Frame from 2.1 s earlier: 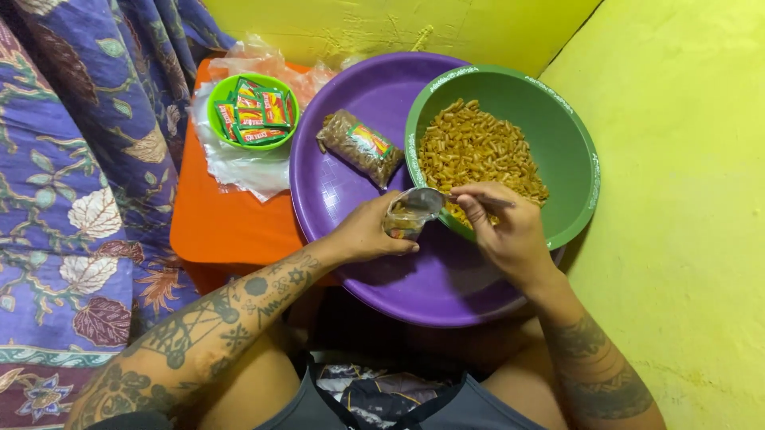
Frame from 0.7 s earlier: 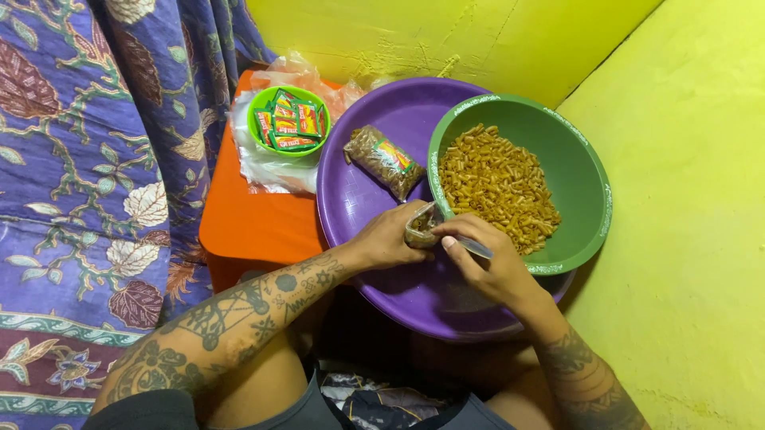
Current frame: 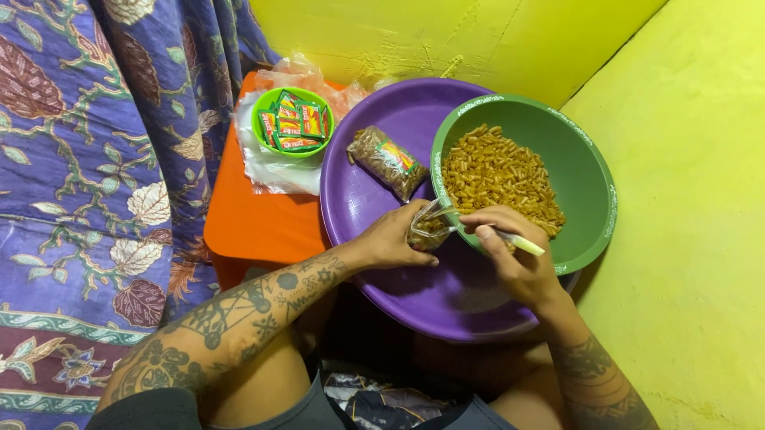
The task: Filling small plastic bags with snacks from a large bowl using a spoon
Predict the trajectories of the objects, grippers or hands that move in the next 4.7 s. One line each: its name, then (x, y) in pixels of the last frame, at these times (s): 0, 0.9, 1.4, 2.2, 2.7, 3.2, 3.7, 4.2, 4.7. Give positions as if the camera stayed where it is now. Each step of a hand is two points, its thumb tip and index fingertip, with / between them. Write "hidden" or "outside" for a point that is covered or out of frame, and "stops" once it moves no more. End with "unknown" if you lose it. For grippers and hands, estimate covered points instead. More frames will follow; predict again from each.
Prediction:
metal spoon: (480, 229) (480, 232) (473, 230) (468, 235) (468, 238) (486, 231) (592, 198) (552, 203) (594, 189)
small open clear plastic snack bag: (430, 227) (432, 229) (432, 231) (427, 232) (428, 231) (430, 228) (417, 211) stops
left hand: (434, 264)/(436, 211) (434, 263)/(439, 218) (435, 265)/(440, 218) (429, 266)/(436, 219) (430, 267)/(438, 217) (430, 264)/(437, 215) (419, 252)/(426, 206) stops
right hand: (478, 227)/(462, 219) (473, 225)/(459, 221) (475, 222)/(460, 221) (455, 232)/(444, 229) (456, 234)/(443, 228) (473, 224)/(459, 218) (592, 190)/(586, 194) (529, 200)/(536, 225) (603, 175)/(593, 190)

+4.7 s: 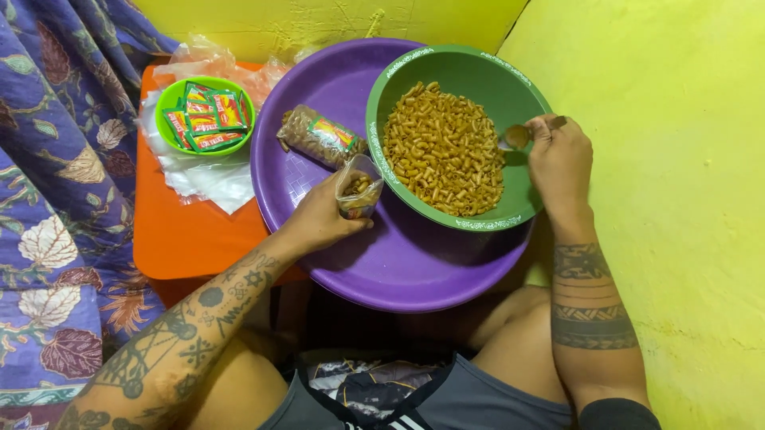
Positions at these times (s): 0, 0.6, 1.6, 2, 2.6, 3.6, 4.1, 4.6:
metal spoon: (532, 131) (526, 126) (499, 141) (498, 141) (405, 191) (391, 207) stops
small open clear plastic snack bag: (359, 190) (364, 199) (372, 214) (372, 215) (372, 206) (364, 205) (359, 215) (356, 213)
left hand: (368, 227)/(366, 179) (373, 242)/(368, 192) (382, 248)/(373, 212) (381, 246)/(373, 210) (379, 248)/(374, 200) (370, 231)/(375, 180) (359, 197)/(363, 199) (347, 198)/(350, 197)
right hand: (538, 115)/(532, 132) (532, 112)/(512, 124) (513, 123)/(495, 138) (506, 125)/(489, 140) (398, 185)/(394, 184) (382, 208)/(377, 208) stops

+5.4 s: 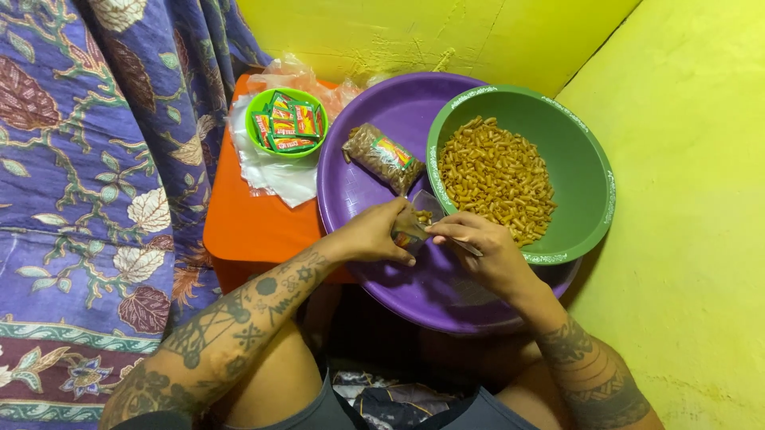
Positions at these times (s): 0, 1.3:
metal spoon: (445, 236) (473, 230)
left hand: (413, 265)/(410, 215) (417, 253)/(426, 215)
right hand: (436, 237)/(426, 234) (459, 232)/(456, 225)

